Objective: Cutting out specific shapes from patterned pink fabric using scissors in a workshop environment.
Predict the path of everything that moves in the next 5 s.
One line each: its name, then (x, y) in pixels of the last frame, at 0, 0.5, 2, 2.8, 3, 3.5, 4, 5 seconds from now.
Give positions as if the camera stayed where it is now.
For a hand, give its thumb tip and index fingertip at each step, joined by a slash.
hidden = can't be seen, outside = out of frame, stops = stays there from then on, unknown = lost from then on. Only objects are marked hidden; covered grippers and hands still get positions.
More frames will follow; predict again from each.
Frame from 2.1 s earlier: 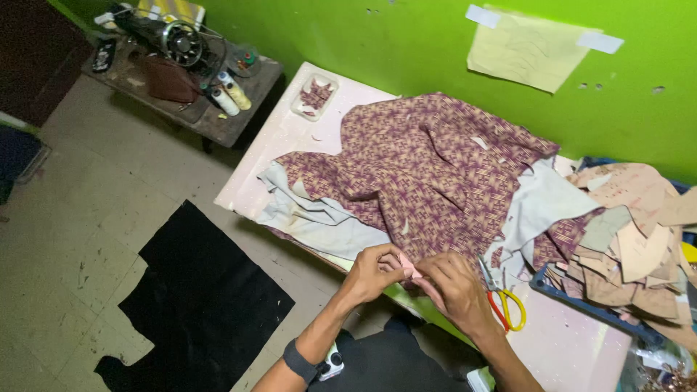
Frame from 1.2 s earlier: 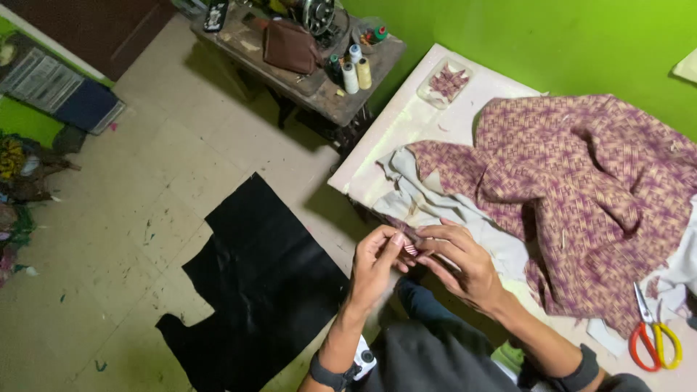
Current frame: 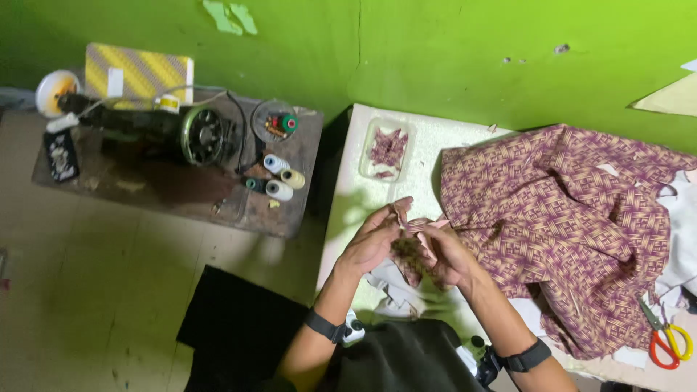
purple patterned fabric sheet: (561, 218) (561, 218) (561, 218) (547, 221) (554, 215) (531, 204) (528, 205) (635, 243)
small pink paper template: (431, 226) (416, 199) (522, 299) outside outside hidden hidden outside
small patterned fabric cutout: (400, 216) (380, 191) hidden hidden hidden hidden hidden hidden
red and yellow scissors: (664, 333) (664, 333) (664, 333) (664, 333) (664, 333) (678, 331) (695, 338) outside
left hand: (400, 222)/(405, 214) (377, 191)/(384, 188) (438, 242)/(486, 275) (606, 364)/(592, 360) (624, 351)/(612, 348) (597, 309)/(587, 313) (590, 303)/(593, 310) outside
right hand: (419, 233)/(418, 226) (394, 198)/(394, 198) (525, 311)/(526, 303) outside outside outside outside outside

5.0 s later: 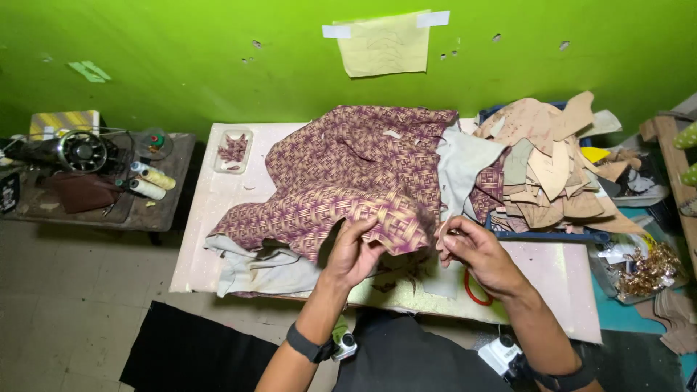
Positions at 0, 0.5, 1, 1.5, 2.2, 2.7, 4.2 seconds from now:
small pink paper template: (444, 240) (430, 221) (428, 210) (397, 224) (397, 226) (393, 227) (389, 222)
left hand: (368, 219)/(376, 210) (381, 217)/(387, 211) (389, 225)/(392, 214) (386, 233)/(387, 223) (375, 223)/(387, 221) (376, 224)/(387, 221) (383, 227)/(378, 219)
right hand: (447, 238)/(438, 234) (434, 225)/(427, 221) (425, 220)/(420, 197) (408, 221)/(413, 215) (413, 224)/(412, 217) (407, 222)/(406, 217) (402, 232)/(404, 223)

